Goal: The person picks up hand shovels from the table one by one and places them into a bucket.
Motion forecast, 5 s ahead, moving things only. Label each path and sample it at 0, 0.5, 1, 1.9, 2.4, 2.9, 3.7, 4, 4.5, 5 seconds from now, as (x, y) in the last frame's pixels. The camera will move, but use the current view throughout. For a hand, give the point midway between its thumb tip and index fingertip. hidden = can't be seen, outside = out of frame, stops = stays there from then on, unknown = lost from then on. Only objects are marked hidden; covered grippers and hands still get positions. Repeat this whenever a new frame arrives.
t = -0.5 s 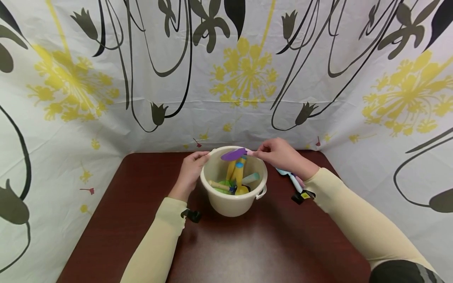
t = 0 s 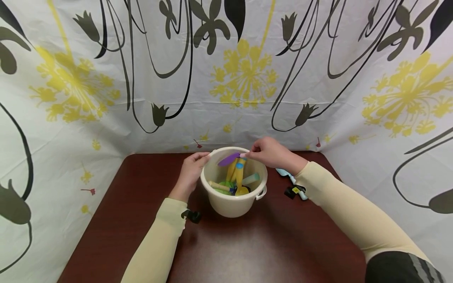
purple pointed trowel with pink handle: (238, 156) (233, 158) (230, 161) (227, 169) (226, 170) stops
right hand: (252, 159) (248, 160) (244, 159) (235, 163) (233, 162) (228, 161) (222, 166) (224, 166) (228, 165) (231, 164)

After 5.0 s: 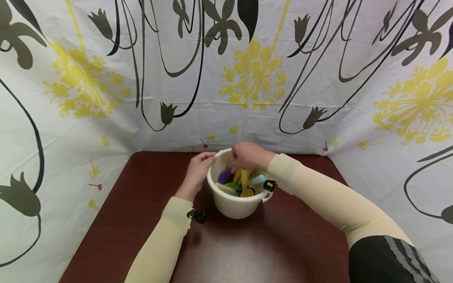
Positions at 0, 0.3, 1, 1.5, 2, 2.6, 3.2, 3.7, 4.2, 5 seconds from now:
right hand: (238, 165) (243, 161) (263, 155) (284, 165) (301, 171) (315, 178) (314, 186) stops

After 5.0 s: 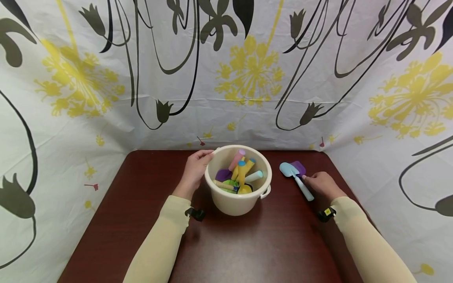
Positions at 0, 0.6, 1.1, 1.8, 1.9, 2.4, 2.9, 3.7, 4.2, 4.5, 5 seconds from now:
purple square shovel with pink handle: (303, 175) (305, 175) (307, 174) (309, 173) (310, 173) (312, 172) (314, 172) (316, 172) (318, 170) (317, 167) (313, 162)
right hand: (311, 183) (316, 182) (316, 179) (319, 177) (320, 177) (323, 175) (326, 171) (326, 169) (326, 165) (324, 161) (321, 156)

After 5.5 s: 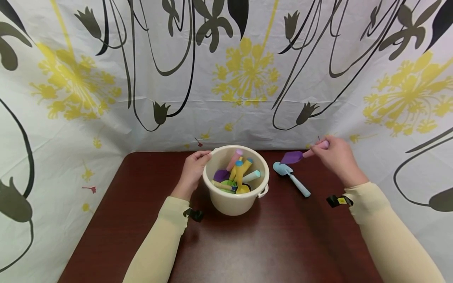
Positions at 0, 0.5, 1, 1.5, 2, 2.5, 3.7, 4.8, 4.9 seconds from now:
purple square shovel with pink handle: (306, 155) (301, 151) (297, 145) (291, 139) (282, 135) (269, 133) (238, 154) (231, 161) (231, 162)
right hand: (315, 147) (312, 144) (310, 137) (304, 131) (295, 127) (282, 126) (248, 147) (235, 153) (235, 154)

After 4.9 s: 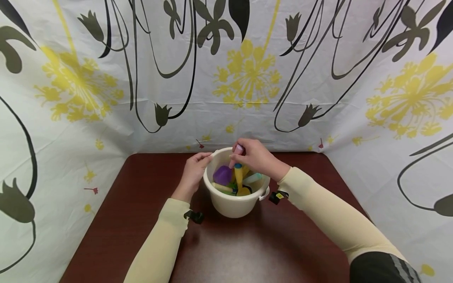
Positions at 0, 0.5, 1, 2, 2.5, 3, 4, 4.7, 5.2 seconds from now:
purple square shovel with pink handle: (231, 164) (230, 167) (230, 173) (230, 177) (240, 174) stops
right hand: (236, 156) (236, 158) (236, 161) (236, 162) (241, 162) (249, 157) (297, 159) (304, 180) (305, 190)

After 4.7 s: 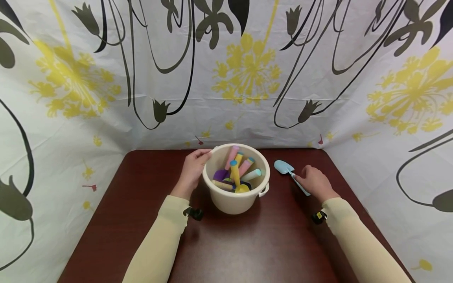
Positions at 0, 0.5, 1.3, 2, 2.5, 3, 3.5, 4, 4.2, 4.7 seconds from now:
light blue shovel: (293, 175) (292, 174) (292, 174) (292, 174) (292, 174) (293, 171) (295, 170) (293, 169) stops
right hand: (303, 176) (304, 187) (305, 188) (304, 187) (305, 185) (306, 179) (308, 176) (309, 173) (309, 172) (308, 168)

